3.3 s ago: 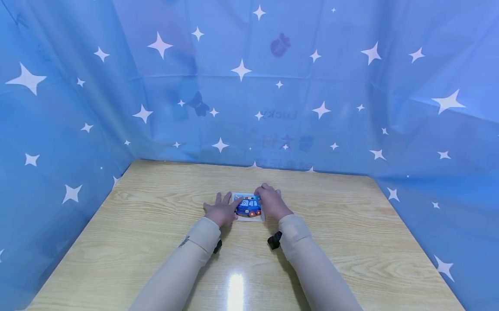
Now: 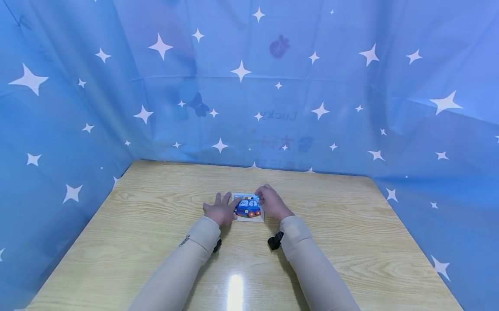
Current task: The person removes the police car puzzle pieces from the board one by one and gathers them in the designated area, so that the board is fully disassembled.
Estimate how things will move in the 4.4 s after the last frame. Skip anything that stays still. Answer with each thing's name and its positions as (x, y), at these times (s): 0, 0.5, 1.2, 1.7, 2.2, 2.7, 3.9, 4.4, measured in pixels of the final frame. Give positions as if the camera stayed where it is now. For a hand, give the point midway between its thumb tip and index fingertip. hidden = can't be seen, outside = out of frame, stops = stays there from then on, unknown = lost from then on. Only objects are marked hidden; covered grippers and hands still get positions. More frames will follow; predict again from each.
light blue corner puzzle piece: (257, 199) (257, 199) (257, 199) (258, 199) (263, 200) (268, 201) (276, 202) (280, 201)
right hand: (263, 199) (263, 199) (263, 199) (266, 200) (271, 201) (276, 202) (285, 203) (288, 202)

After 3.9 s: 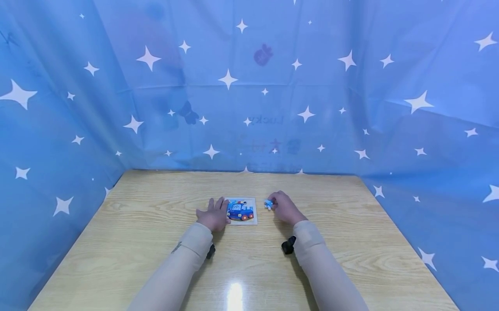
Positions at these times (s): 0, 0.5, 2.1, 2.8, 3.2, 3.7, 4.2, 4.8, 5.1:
light blue corner puzzle piece: (268, 204) (272, 203) (279, 204) (284, 204) (287, 204) (291, 205) (295, 205) (299, 205) (300, 205)
right hand: (277, 205) (280, 204) (287, 204) (292, 204) (295, 204) (299, 205) (302, 205) (307, 205) (308, 204)

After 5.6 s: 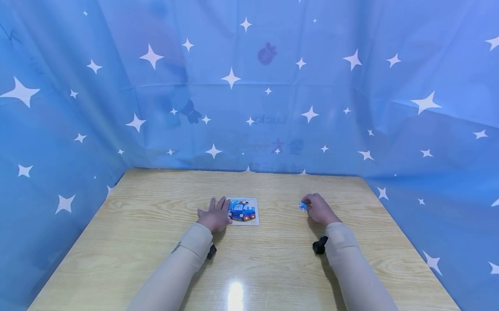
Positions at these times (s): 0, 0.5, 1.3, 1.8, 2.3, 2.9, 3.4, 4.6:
right hand: (312, 206) (312, 204) (280, 200) (261, 201) (254, 201) (250, 203) stops

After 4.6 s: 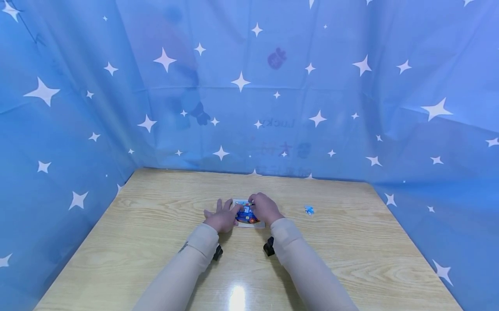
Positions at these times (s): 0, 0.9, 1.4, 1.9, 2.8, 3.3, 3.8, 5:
puzzle piece with police siren: (249, 204) (249, 204) (249, 204) (249, 204) (250, 204) (253, 203) (255, 203) (262, 203)
right hand: (255, 206) (255, 206) (255, 205) (255, 205) (256, 205) (260, 204) (263, 204) (272, 205)

